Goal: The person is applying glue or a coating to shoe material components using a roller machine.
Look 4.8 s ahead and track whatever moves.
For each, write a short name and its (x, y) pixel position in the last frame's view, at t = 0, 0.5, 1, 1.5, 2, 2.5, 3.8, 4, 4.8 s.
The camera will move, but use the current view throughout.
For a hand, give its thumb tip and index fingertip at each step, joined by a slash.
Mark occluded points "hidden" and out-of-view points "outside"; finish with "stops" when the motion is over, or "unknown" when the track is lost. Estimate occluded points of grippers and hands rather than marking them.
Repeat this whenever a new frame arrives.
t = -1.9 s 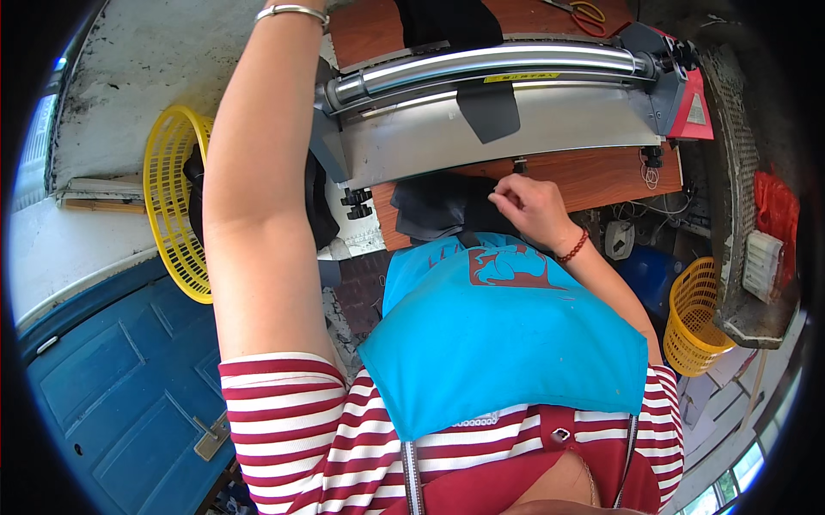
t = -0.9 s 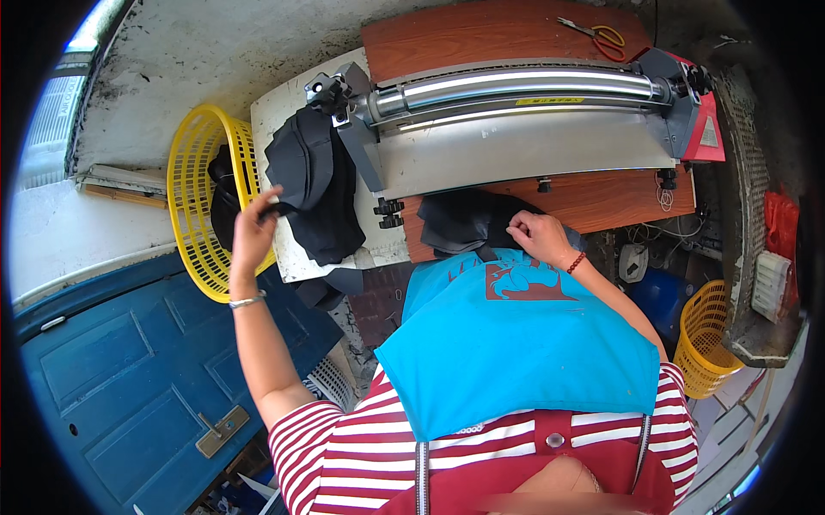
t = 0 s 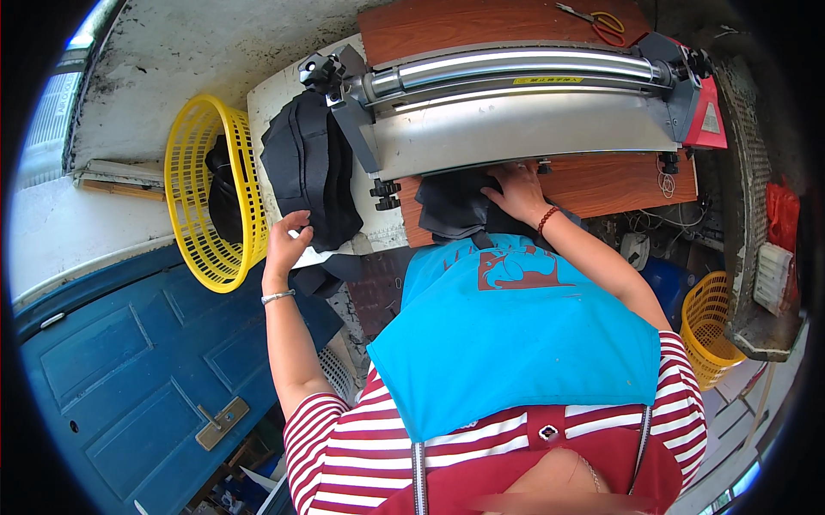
black shoe material piece: (464, 200) (475, 196) (518, 133) (539, 109) (509, 31) (470, 36) hidden hidden hidden
black shoe material piece: hidden hidden hidden (465, 199) (464, 200) (524, 132) (396, 31) (452, 26) (475, 36)
left hand: (308, 231)/(307, 214) (335, 170)/(338, 159) (499, 46)/(477, 57) outside outside (483, 50)/(461, 58) outside (429, 20)/(447, 20) (466, 43)/(460, 54)
right hand: (486, 190)/(488, 172) (503, 192)/(502, 181) (524, 122)/(525, 111) (492, 206)/(499, 196) (482, 207)/(484, 197) (524, 104)/(529, 97) (473, 206)/(473, 192) (471, 207)/(471, 194) (478, 211)/(481, 195)

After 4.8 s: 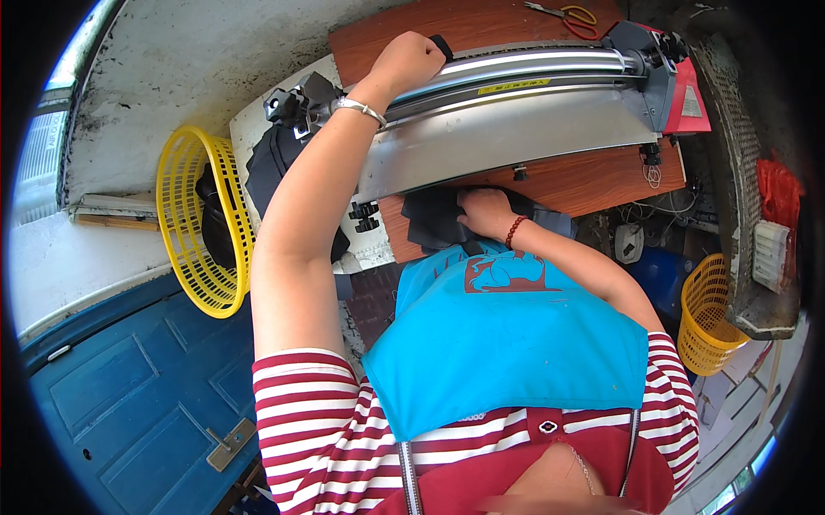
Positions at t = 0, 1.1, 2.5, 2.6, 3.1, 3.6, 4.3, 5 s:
black shoe material piece: (445, 212) (473, 195) (446, 45) (408, 49) (371, 60) hidden hidden hidden
black shoe material piece: hidden hidden (439, 212) (450, 219) (486, 138) (474, 58) outside outside
left hand: (431, 57)/(427, 68) (447, 58)/(429, 77) outside outside (463, 57)/(444, 70) (422, 2)/outside outside outside
right hand: (461, 221)/(464, 205) (498, 198)/(483, 173) (462, 216)/(462, 204) (471, 217)/(473, 207) (493, 110)/(503, 108) (508, 75)/(519, 65) outside outside

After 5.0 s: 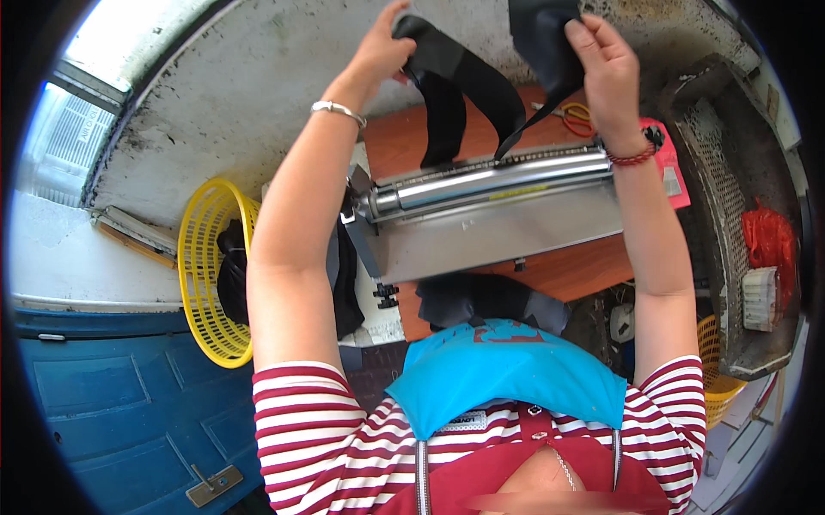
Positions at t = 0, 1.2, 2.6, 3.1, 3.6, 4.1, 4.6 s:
black shoe material piece: (474, 77) (460, 132) (466, 125) (472, 143) (425, 137) hidden hidden
black shoe material piece: (547, 49) (504, 249) (513, 231) (495, 234) (499, 233) (483, 195) (391, 124)
left hand: (415, 46)/(417, 23) (439, 123)/(458, 98) (433, 101)/(453, 109) (454, 151)/(460, 150) (475, 163)/(461, 169) (434, 75)/(430, 74) (311, 45)/(285, 7)
right hand: (569, 28)/(557, 21) (511, 237)/(505, 234) (520, 213)/(510, 207) (501, 221)/(492, 218) (502, 209)/(501, 206) (512, 257)/(511, 252) (473, 312)/(469, 286)

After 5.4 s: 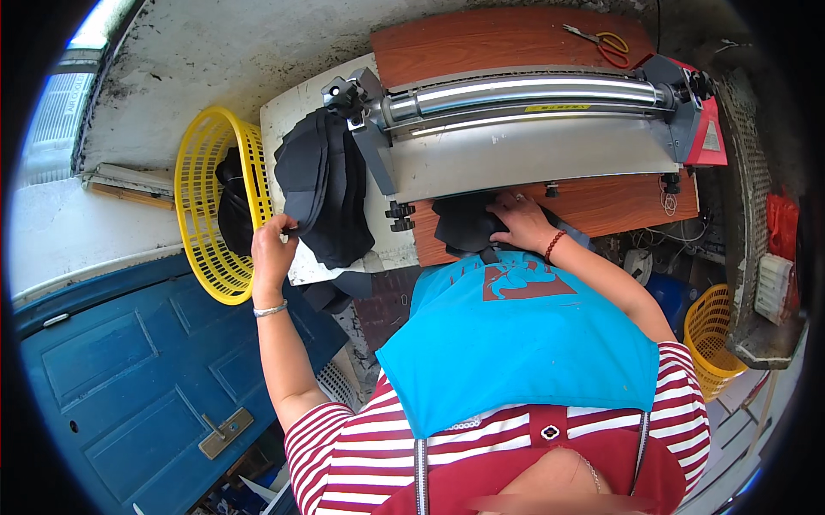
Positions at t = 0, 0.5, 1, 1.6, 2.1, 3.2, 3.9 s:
black shoe material piece: (467, 219) (467, 219) (466, 216) (495, 215) (549, 198) (547, 147) (543, 71)
left hand: (290, 236)/(289, 225) (316, 256)/(316, 245) (418, 229)/(419, 213) (533, 70)/(518, 74) (522, 68)/(497, 92) (497, 64)/(488, 74) outside
right hand: (494, 238)/(490, 210) (492, 237)/(489, 212) (488, 233)/(491, 214) (516, 234)/(516, 224) (574, 195)/(563, 176) (559, 147)/(562, 136) (492, 217)/(492, 193)

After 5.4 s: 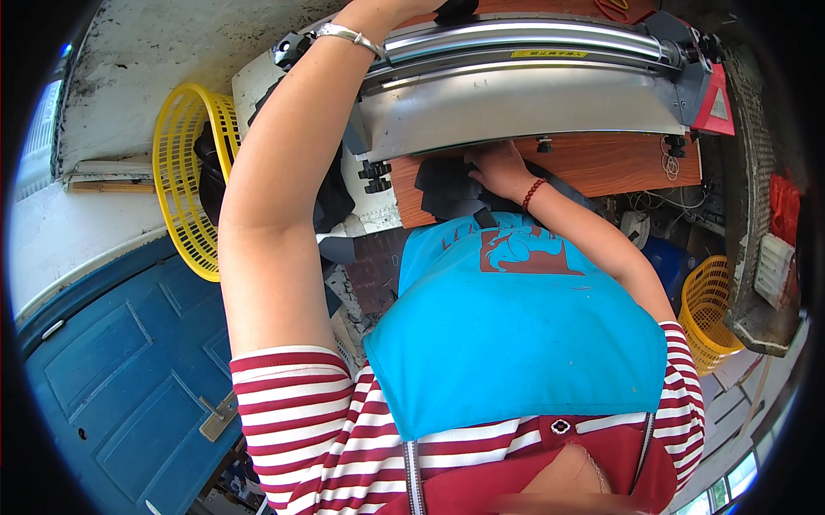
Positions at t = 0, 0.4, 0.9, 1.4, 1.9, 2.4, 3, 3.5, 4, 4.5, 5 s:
black shoe material piece: (455, 12) outside (477, 5) hidden hidden hidden hidden hidden hidden hidden hidden
black shoe material piece: (454, 180) (491, 164) (524, 104) (521, 81) outside hidden hidden hidden hidden hidden hidden
black shoe material piece: hidden hidden hidden (456, 180) (472, 167) (527, 104) (529, 61) (376, 6) (469, 8) hidden hidden
black shoe material piece: hidden hidden hidden hidden hidden hidden (455, 182) (455, 182) (528, 126) (532, 93) (504, 13)
left hand: outside (469, 7)/(463, 6) (502, 18)/(480, 31) outside outside (492, 18)/(468, 28) outside outside (477, 23)/(459, 36) outside outside
right hand: (472, 175)/(472, 164) (519, 158)/(520, 144) (538, 87)/(541, 82) (480, 179)/(490, 164) (505, 177)/(500, 159) (537, 90)/(537, 72) (475, 171)/(474, 151) (480, 204)/(475, 200) (551, 126)/(540, 115) (553, 142)/(558, 135) (486, 202)/(485, 184)

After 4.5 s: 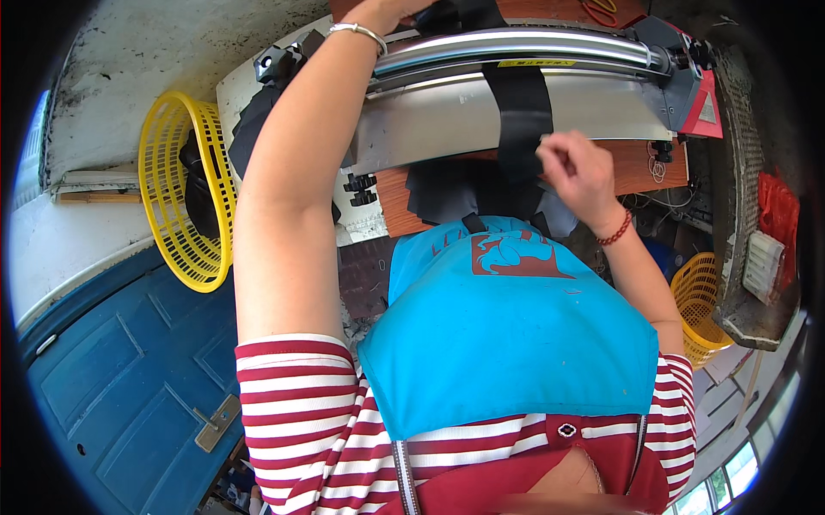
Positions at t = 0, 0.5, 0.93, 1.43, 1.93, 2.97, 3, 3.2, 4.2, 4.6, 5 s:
black shoe material piece: (518, 100) (492, 20) (384, 13) (458, 2) hidden hidden hidden hidden hidden hidden hidden
black shoe material piece: hidden (443, 190) (446, 187) (508, 121) (517, 102) (407, 15) (410, 16) (413, 16) (459, 6) (395, 14) hidden
black shoe material piece: hidden hidden hidden hidden hidden (443, 191) (443, 191) (448, 190) (517, 137) (523, 121) (518, 95)
left hand: outside/(432, 1) outside outside (436, 12)/(449, 12) outside outside outside outside (446, 22)/(446, 17) (480, 29)/(452, 42) outside
right hand: (540, 153)/(545, 146) (473, 209)/(471, 191) (470, 205)/(472, 193) (532, 128)/(527, 113) (533, 162)/(542, 158) (467, 191)/(466, 167) (466, 191)/(465, 167) (464, 190)/(465, 163) (550, 150)/(535, 140) (537, 117)/(530, 93) (536, 191)/(537, 170)

